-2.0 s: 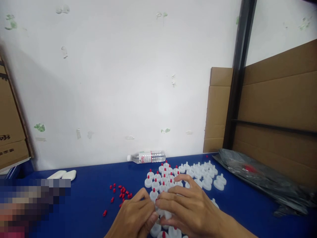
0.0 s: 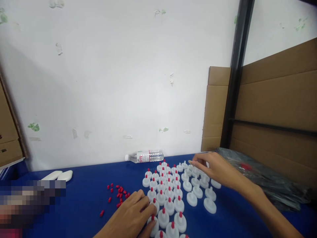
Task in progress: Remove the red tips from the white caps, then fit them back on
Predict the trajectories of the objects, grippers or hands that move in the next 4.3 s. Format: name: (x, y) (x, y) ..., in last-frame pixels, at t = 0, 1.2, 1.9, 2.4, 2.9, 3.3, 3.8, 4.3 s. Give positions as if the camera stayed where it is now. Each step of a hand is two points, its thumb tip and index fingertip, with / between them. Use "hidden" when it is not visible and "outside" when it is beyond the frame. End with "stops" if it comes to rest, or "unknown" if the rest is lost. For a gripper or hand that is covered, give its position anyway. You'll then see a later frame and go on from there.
white cap with nozzle: (154, 226) (190, 172) (216, 189) stops
white cap with nozzle: (161, 235) (161, 235) (161, 235) (161, 235) (160, 212) (164, 213) (164, 217) (190, 184)
left hand: (152, 215)/(154, 219) (142, 201)/(142, 216) (141, 217)/(142, 224) (150, 219)/(152, 214) (152, 219)/(157, 222) (149, 210)/(154, 210) unknown
right hand: (192, 163)/(195, 169) (182, 169)/(179, 168) (220, 186)/(216, 186) (199, 163)/(200, 166) (172, 219)/(161, 184) (161, 220)/(161, 210) (163, 209)/(163, 206) (185, 185)/(191, 182)

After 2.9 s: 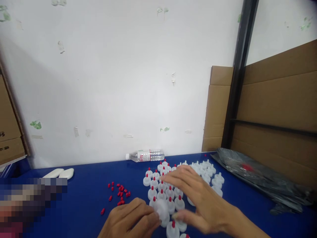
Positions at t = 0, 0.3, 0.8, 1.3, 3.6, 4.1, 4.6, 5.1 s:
white cap with nozzle: (161, 211) (166, 212) (166, 216) (191, 184) hidden hidden hidden hidden
white cap with nozzle: (185, 236) (185, 236) (185, 236) (185, 236) (174, 222) (169, 217) (174, 213) (194, 168)
left hand: (153, 218)/(158, 221) (150, 209)/(155, 209) unknown
right hand: (173, 218)/(163, 183) (163, 219)/(162, 209) (164, 208)/(164, 206) (186, 185)/(192, 182) outside/(163, 216) (172, 225)/(159, 219) (182, 219)/(170, 212) (190, 170)/(189, 166)

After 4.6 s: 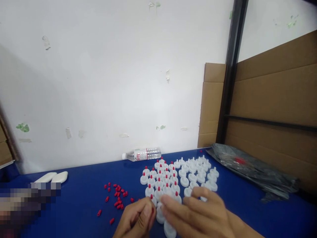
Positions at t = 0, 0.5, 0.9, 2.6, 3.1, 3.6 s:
white cap with nozzle: (171, 210) (190, 165) (189, 192) hidden hidden hidden
white cap with nozzle: (179, 218) (179, 218) (179, 218) (172, 190) (160, 211) (179, 173)
left hand: (151, 201)/(144, 223) (145, 214)/(153, 225) (140, 208)/(153, 212) unknown
right hand: (178, 215)/(167, 210) (186, 167)/(185, 163) (186, 187)/(187, 189) (175, 197)/(170, 199) (161, 232)/(160, 218) (179, 178)/(176, 177)

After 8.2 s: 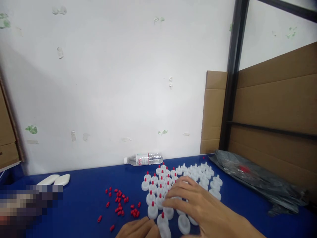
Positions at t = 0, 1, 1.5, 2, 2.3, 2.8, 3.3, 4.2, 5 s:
white cap with nozzle: hidden (168, 230) (195, 162) (195, 172) (192, 174) (192, 174) (192, 173) hidden hidden
white cap with nozzle: hidden hidden (177, 197) (177, 197) (177, 197) (177, 197) (177, 197) (177, 196) (170, 195)
right hand: (173, 232)/(164, 209) (165, 231)/(159, 222) (192, 163)/(190, 159) (189, 168)/(189, 169) (190, 170)/(189, 172) (189, 171)/(189, 174) (183, 172)/(182, 173) (177, 194)/(178, 195) (176, 203)/(171, 202)

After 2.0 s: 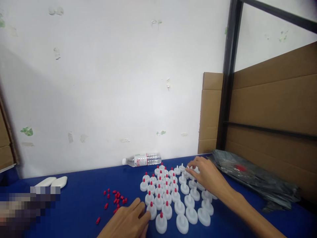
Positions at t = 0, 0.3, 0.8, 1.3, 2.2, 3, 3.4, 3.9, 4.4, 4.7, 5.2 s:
white cap with nozzle: (175, 196) (175, 196) (175, 196) (175, 196) (175, 196) (168, 195) (163, 224) (160, 222) (179, 172) (183, 179) (176, 196)
right hand: (187, 168)/(187, 169) (188, 170)/(187, 172) (187, 171)/(187, 174) (181, 172)/(181, 173) (176, 194)/(176, 195) (174, 203)/(169, 202) outside/(157, 218) (161, 228)/(157, 216) (182, 177)/(178, 175) (179, 179)/(178, 178) (175, 191)/(177, 193)

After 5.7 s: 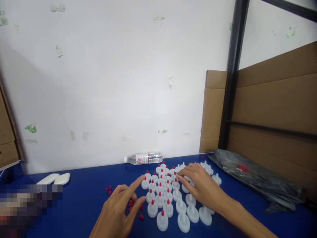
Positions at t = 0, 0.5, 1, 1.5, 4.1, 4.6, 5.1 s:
white cap with nozzle: (176, 185) (176, 185) (177, 183) (183, 176) (183, 175) (163, 224) (180, 178)
left hand: (141, 196)/(144, 178) (126, 199)/(143, 184) (132, 215)/(135, 235) (134, 215)/(143, 223) unknown
right hand: (179, 176)/(178, 180) (177, 183)/(177, 191) (178, 179)/(177, 186) (180, 178)/(178, 174) (181, 177)/(175, 175) outside/(155, 228) (179, 183)/(174, 181)

